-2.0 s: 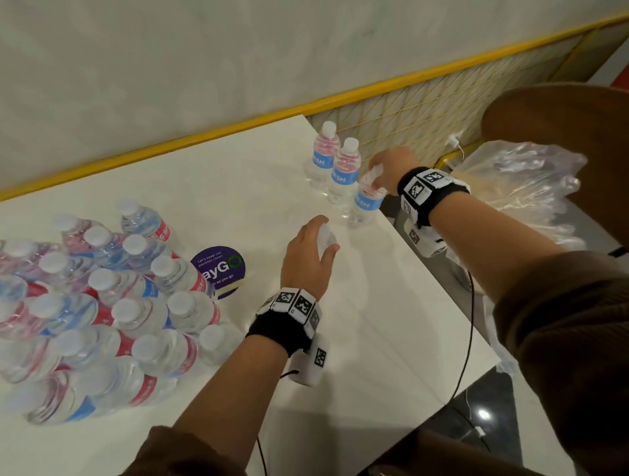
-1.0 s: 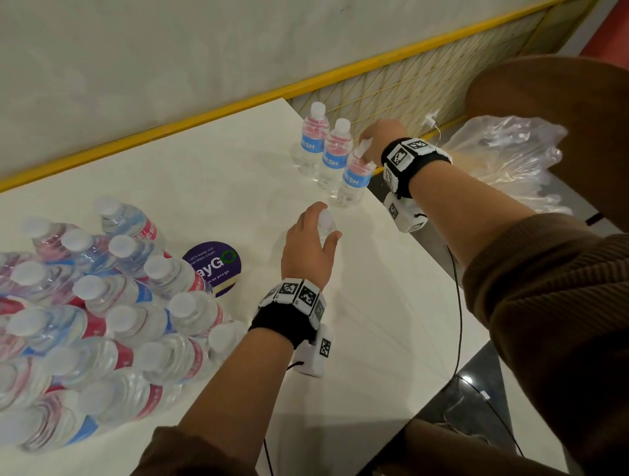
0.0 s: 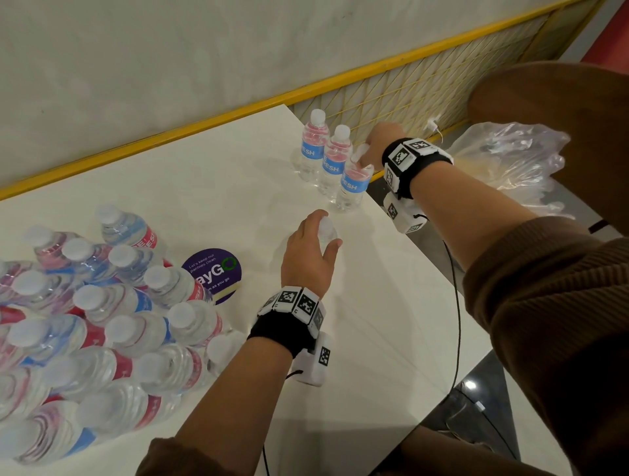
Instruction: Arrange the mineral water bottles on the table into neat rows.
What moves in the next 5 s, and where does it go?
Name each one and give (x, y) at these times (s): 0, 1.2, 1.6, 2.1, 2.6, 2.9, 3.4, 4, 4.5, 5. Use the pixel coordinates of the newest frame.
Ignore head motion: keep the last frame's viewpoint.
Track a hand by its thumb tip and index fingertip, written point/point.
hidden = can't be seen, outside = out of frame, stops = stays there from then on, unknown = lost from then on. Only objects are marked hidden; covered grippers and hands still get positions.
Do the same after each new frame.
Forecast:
small water bottle with white cap: (325, 235) (371, 250) (383, 242) (386, 212) (382, 211) (381, 210) (375, 205) stops
small water bottle with white cap: (227, 351) hidden hidden (245, 361) (295, 314) (299, 306) (301, 302) (299, 305) (286, 309) (291, 310)
small water bottle with white cap: (199, 323) (199, 323) (199, 323) (199, 323) (199, 323) (199, 323) (199, 323) (199, 323) (200, 331) (201, 339)
left hand: (337, 237)/(324, 212) (324, 293)/(311, 259) (269, 343)/(274, 301) (242, 357)/(257, 318) (307, 305)/(310, 282) (311, 296)/(311, 274) (311, 296)/(311, 274) (311, 296)/(310, 275) (277, 279)/(265, 243) (206, 322)/(207, 299)
right hand: (359, 161)/(376, 152) (377, 226)/(380, 217) (391, 221)/(395, 203) (406, 188)/(391, 179) (399, 186)/(388, 176) (389, 186)/(393, 172) (382, 178)/(391, 172) (386, 173)/(394, 164) (381, 191)/(400, 149) (291, 298)/(284, 276)

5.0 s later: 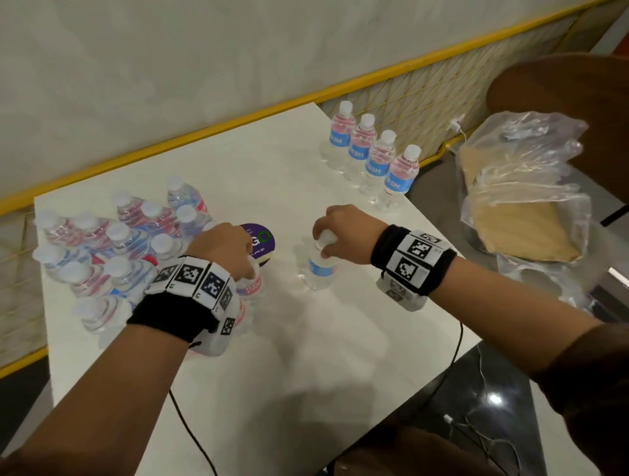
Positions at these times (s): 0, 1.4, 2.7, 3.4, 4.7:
small water bottle with white cap: (320, 263) (421, 203) (414, 197) stops
small water bottle with white cap: (248, 280) (341, 260) (338, 265) (446, 237) (438, 220)
small water bottle with white cap: (216, 301) (216, 301) hidden (249, 315) (316, 270)
left hand: (251, 269)/(250, 253) (355, 247)/(346, 236) (279, 285)/(273, 255) (254, 299)/(257, 282) (328, 274)/(324, 234)
right hand: (321, 252)/(315, 236) (426, 183)/(433, 173) (336, 255)/(337, 238) (467, 220)/(458, 211) (440, 194)/(446, 169)

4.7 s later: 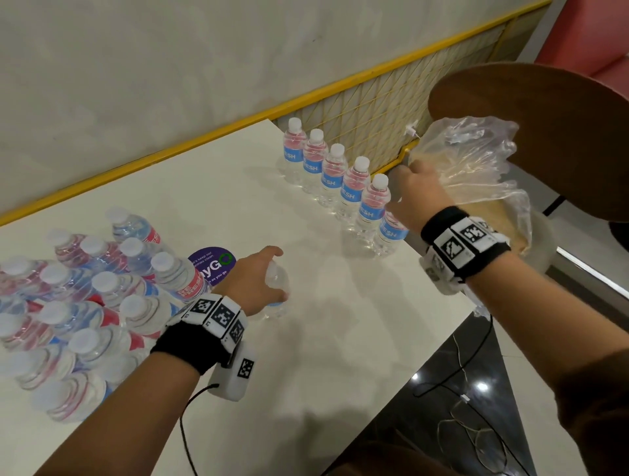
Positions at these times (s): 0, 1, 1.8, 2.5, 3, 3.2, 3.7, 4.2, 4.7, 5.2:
small water bottle with white cap: (275, 291) (288, 179) (273, 159) stops
small water bottle with white cap: (182, 278) (205, 254) (224, 220) (222, 224) (235, 228) (261, 243) (290, 240) (299, 209) (284, 173) (285, 166)
small water bottle with white cap: (144, 258) (144, 258) (144, 258) (144, 258) (144, 258) (160, 259) (196, 262) (263, 224) (260, 221) (259, 218)
left hand: (288, 293)/(282, 253) (213, 241)/(213, 239) (242, 225)/(238, 226) (241, 227)/(235, 227) (253, 225)/(246, 224) (192, 224)/(182, 211) (191, 236)/(190, 236) (270, 207)/(267, 200) stops
right hand: (391, 203)/(395, 178) (292, 164)/(283, 151) (275, 138)/(266, 126) (301, 116)/(292, 114) (246, 268)/(242, 237) (268, 264)/(264, 234) (297, 230)/(299, 212) (310, 193)/(309, 183) (297, 153)/(300, 142) (293, 149)/(297, 136)

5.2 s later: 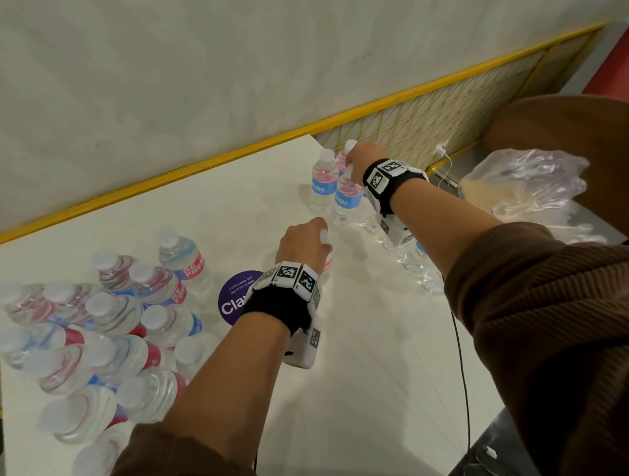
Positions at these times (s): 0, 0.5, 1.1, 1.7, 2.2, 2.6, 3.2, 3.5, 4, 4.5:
small water bottle with white cap: (323, 255) (324, 254) (325, 253) (325, 255) (325, 255) (330, 252) (346, 283) (350, 285) (369, 291) (391, 283)
small water bottle with white cap: (198, 355) (198, 355) (198, 355) (198, 355) (198, 355) (198, 355) (211, 368) (211, 372) (272, 347) (359, 277)
left hand: (330, 240)/(325, 228) (329, 239)/(324, 227) (328, 238)/(324, 226) (328, 241)/(324, 230) (329, 240)/(325, 227) (341, 247)/(329, 231) (230, 333)/(213, 306) (207, 374)/(218, 338) (277, 325)/(276, 316) (377, 251)/(361, 249)
right hand: (348, 173)/(351, 159) (344, 171)/(343, 152) (328, 161)/(329, 156) (336, 162)/(347, 146) (350, 175)/(350, 160) (323, 277)/(323, 233) (339, 290)/(348, 257) (343, 289)/(352, 259) (361, 296)/(370, 266) (379, 310)/(410, 279)

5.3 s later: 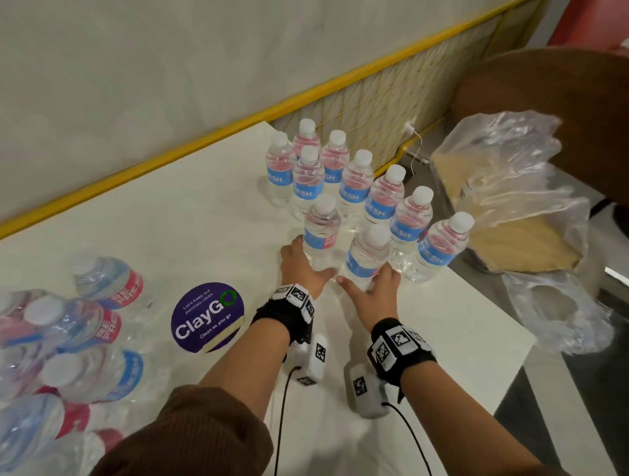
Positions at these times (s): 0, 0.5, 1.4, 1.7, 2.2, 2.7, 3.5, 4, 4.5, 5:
small water bottle with white cap: (365, 258) (366, 234) (360, 226) (360, 225) stops
small water bottle with white cap: (319, 232) (326, 225) (332, 204) stops
left hand: (337, 270)/(305, 242) (335, 255)/(312, 234) (326, 235)/(319, 239) (337, 239)/(339, 234) (333, 249)/(335, 230) (330, 253)/(332, 226) (324, 259)/(326, 231) (315, 334)/(316, 299) outside/(82, 423) (130, 470)/(137, 432)
right hand: (338, 278)/(372, 257) (348, 261)/(376, 241) (355, 252)/(367, 253) (349, 250)/(367, 243) (352, 249)/(369, 243) (345, 245)/(366, 243) (346, 250)/(364, 244) (330, 333)/(342, 303) outside/(112, 470) outside/(172, 474)

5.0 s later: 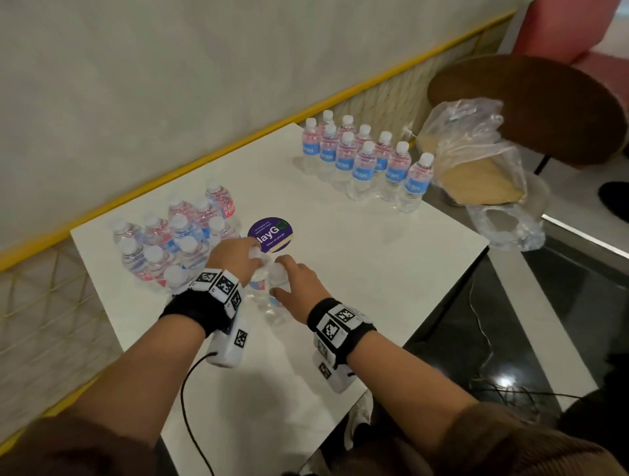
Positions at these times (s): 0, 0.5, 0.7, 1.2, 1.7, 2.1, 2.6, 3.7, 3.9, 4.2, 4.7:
small water bottle with white cap: (279, 288) (373, 233) (388, 210) (389, 184) (382, 179) stops
small water bottle with white cap: (258, 272) (324, 239) (336, 221) (342, 207) (342, 208) (342, 209) (353, 215) (408, 196) (406, 194) (402, 192) (400, 190)
small water bottle with white cap: (225, 234) (225, 234) (225, 234) (225, 234) (225, 234) (225, 234) (225, 234) (235, 238) (248, 233) (277, 224) (299, 213)
left hand: (258, 257)/(256, 250) (335, 227)/(325, 221) (345, 210)/(337, 207) (352, 192)/(343, 192) (352, 193)/(342, 193) (351, 193)/(342, 192) (365, 191)/(347, 193) (226, 229)/(220, 225) (233, 220)/(232, 219) (270, 205)/(275, 203) (285, 198)/(288, 196)
right hand: (272, 290)/(276, 264) (379, 223)/(377, 207) (394, 193)/(393, 185) (394, 164)/(388, 159) (392, 158)/(379, 156) (390, 158)/(377, 156) (354, 214)/(347, 191) (417, 179)/(411, 172) (417, 173)/(405, 170) (408, 178)/(404, 168) (410, 170)/(401, 166)

